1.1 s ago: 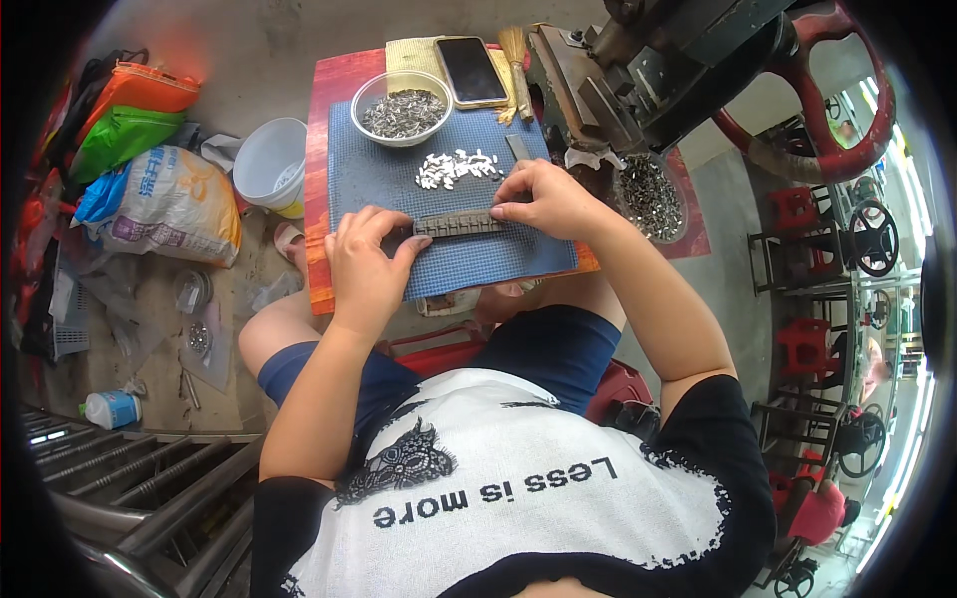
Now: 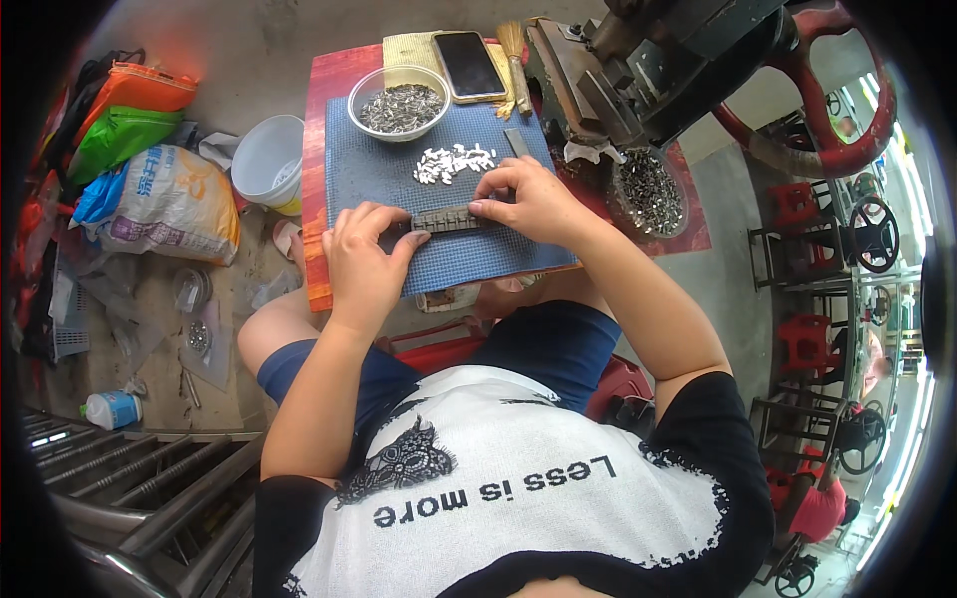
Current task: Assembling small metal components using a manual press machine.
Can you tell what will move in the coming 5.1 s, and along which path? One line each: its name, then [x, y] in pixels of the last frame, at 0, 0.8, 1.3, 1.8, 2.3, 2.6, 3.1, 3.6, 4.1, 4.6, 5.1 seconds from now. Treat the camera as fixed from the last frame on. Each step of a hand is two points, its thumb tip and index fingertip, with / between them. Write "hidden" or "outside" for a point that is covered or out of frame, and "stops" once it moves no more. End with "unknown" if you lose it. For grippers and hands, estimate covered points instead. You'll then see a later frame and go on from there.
slotted metal jig bar: [455, 220] [454, 220] [455, 221] [456, 220] [457, 226] [458, 222] [456, 223] [450, 230] [489, 189] [597, 107] [606, 106]
flat grey metal strip: [517, 145] [517, 145] [517, 145] [517, 145] [528, 168] [533, 181] [480, 189] [451, 219] [492, 181] [606, 99] [624, 82]
left hand: [421, 235]/[406, 226] [421, 235]/[406, 225] [420, 235]/[405, 225] [420, 235]/[405, 225] [420, 240]/[406, 227] [421, 237]/[407, 225] [405, 223]/[399, 218] [420, 224]/[409, 219] [465, 197]/[449, 160] [618, 149]/[575, 45] [621, 153]/[577, 46]
right hand: [474, 212]/[482, 203] [476, 214]/[481, 202] [495, 210]/[494, 201] [506, 217]/[503, 203] [489, 158]/[485, 149] [488, 100]/[493, 96] [501, 203]/[498, 180] [474, 233]/[468, 210] [519, 202]/[519, 178] [614, 109]/[624, 102] [635, 84]/[630, 108]

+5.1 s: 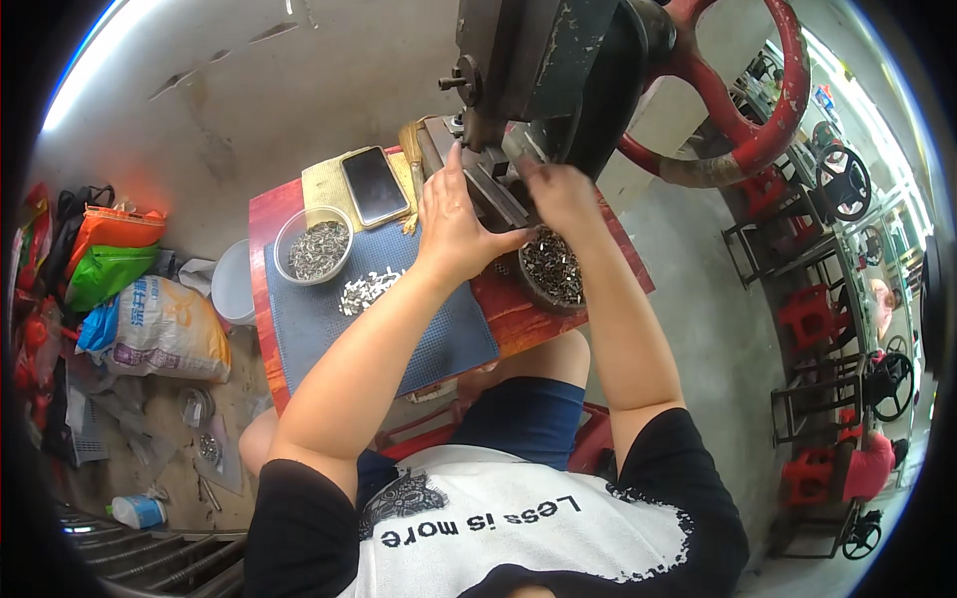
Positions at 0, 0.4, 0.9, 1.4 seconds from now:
slotted metal jig bar: [496, 196] [497, 194] [480, 169] [488, 187]
left hand: [525, 236]/[453, 146] [526, 234]/[448, 145] [509, 194]/[441, 113] [521, 225]/[443, 137]
right hand: [527, 158]/[536, 180] [718, 143]/[762, 155] [775, 77]/[786, 76] [744, 133]/[759, 131]

